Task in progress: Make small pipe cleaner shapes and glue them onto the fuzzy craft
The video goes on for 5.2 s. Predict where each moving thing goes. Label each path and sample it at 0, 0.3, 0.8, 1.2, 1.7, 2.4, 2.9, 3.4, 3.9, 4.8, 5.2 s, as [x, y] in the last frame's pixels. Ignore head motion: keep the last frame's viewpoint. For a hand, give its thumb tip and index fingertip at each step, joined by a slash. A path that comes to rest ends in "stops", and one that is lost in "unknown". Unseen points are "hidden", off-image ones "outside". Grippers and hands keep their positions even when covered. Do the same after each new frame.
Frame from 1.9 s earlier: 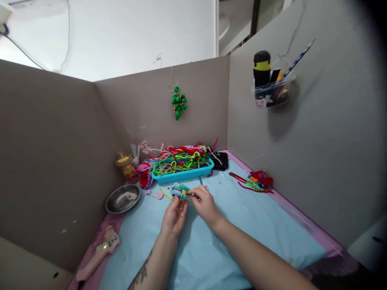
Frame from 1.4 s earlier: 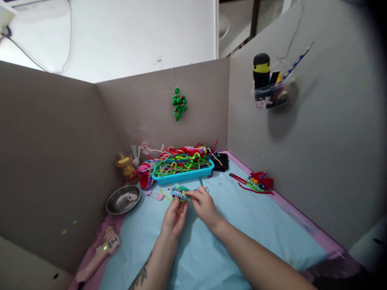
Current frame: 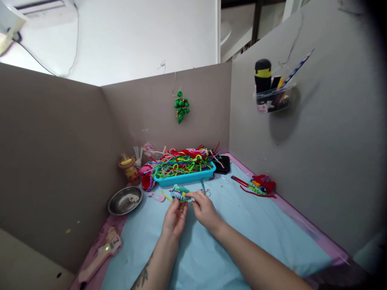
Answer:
right hand: [194, 202]/[185, 195] [194, 202]/[185, 195] [194, 202]/[184, 195] [193, 202]/[183, 194] [193, 204]/[187, 198] [192, 202]/[184, 196] [193, 201]/[184, 195] [193, 201]/[185, 195] [195, 203]/[183, 195] [198, 191]/[200, 191] [203, 184]/[207, 190]

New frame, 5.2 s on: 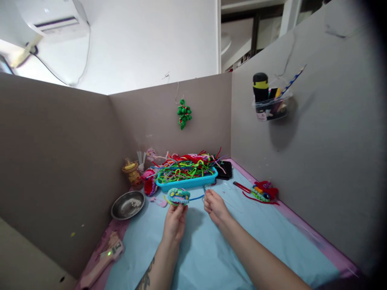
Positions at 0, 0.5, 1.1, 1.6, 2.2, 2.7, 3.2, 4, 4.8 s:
fuzzy blue multicolored craft: [178, 197] [185, 199] [189, 210] stops
left hand: [183, 203]/[179, 200] [185, 205]/[183, 201] [187, 208]/[186, 203] [190, 209]/[192, 207] [188, 209]/[190, 212] [190, 209]/[192, 207] [191, 209]/[193, 210] [188, 210]/[189, 212] [178, 202]/[178, 207]
right hand: [205, 190]/[209, 196] [201, 196]/[202, 194] [195, 199]/[197, 201] [192, 206]/[193, 208] [191, 208]/[193, 209] [192, 204]/[194, 206] [191, 206]/[194, 207] [190, 210]/[188, 211] [201, 198]/[200, 200]

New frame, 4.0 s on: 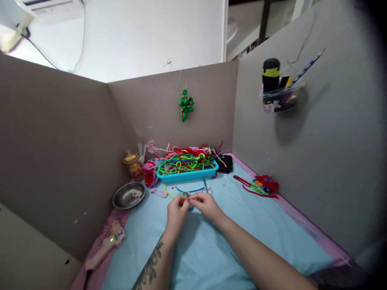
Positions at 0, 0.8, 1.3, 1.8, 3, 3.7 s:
left hand: [188, 201]/[189, 203] [179, 193]/[178, 198] [189, 199]/[190, 201] [191, 199]/[192, 201] [166, 203]/[169, 192] [167, 197]/[170, 197]
right hand: [190, 201]/[188, 202] [201, 189]/[201, 192] [195, 193]/[197, 194] [192, 196]/[192, 200] [208, 185]/[206, 181] [228, 182]/[226, 181]

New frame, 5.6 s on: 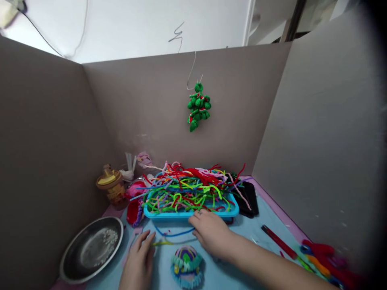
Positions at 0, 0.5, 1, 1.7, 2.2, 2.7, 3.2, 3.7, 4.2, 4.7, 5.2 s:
bundle of mostly red pipe cleaners: [195, 175] [195, 175] [195, 175] [195, 175] [193, 173] [194, 165] [192, 144] [183, 147] [175, 172] [182, 162] [198, 151]
right hand: [195, 231]/[194, 229] [163, 182]/[163, 183] [175, 156]/[172, 157] [184, 210]/[178, 215] [200, 173]/[193, 171] [197, 169]/[194, 167] [198, 154]/[200, 152] [183, 156]/[181, 145] [188, 185]/[174, 178] [185, 175]/[175, 158] [196, 157]/[189, 147]

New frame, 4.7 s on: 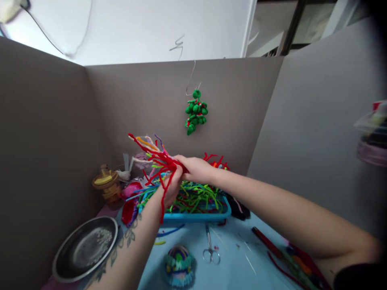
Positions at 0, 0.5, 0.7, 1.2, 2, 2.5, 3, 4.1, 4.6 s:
bundle of mostly red pipe cleaners: [178, 165] [195, 155] [194, 156] [191, 174] [196, 171] stops
pale yellow pipe cleaner: hidden hidden hidden hidden hidden hidden hidden [179, 279] [164, 260]
left hand: [181, 165]/[187, 160] [193, 196]/[188, 190] [192, 205]/[190, 197] [164, 199]/[169, 191] [155, 257]/[161, 250] unknown
right hand: [181, 177]/[172, 161] [192, 160]/[186, 151] [192, 159]/[185, 149] [199, 176]/[189, 166] [165, 181]/[161, 180] [166, 177]/[164, 176] [159, 188]/[158, 187] [182, 274]/[185, 271] [199, 256]/[195, 239]

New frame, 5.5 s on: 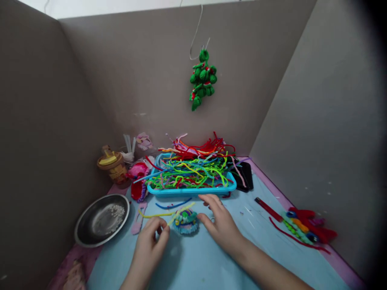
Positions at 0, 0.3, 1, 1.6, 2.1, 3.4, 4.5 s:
pale yellow pipe cleaner: [171, 221] [177, 224] [190, 220] [203, 210] [208, 215] [211, 210] [207, 213]
left hand: [169, 227]/[167, 235] [173, 232]/[171, 239] [191, 224]/[194, 217] [200, 212]/[202, 217] [214, 217]/[215, 228] [215, 215]/[213, 225] [207, 209]/[205, 219]
right hand: [200, 214]/[197, 197] [201, 216]/[194, 214] [202, 220]/[198, 223] [213, 210]/[210, 214] [214, 209]/[217, 215] [217, 206]/[215, 213] [216, 210]/[210, 202]

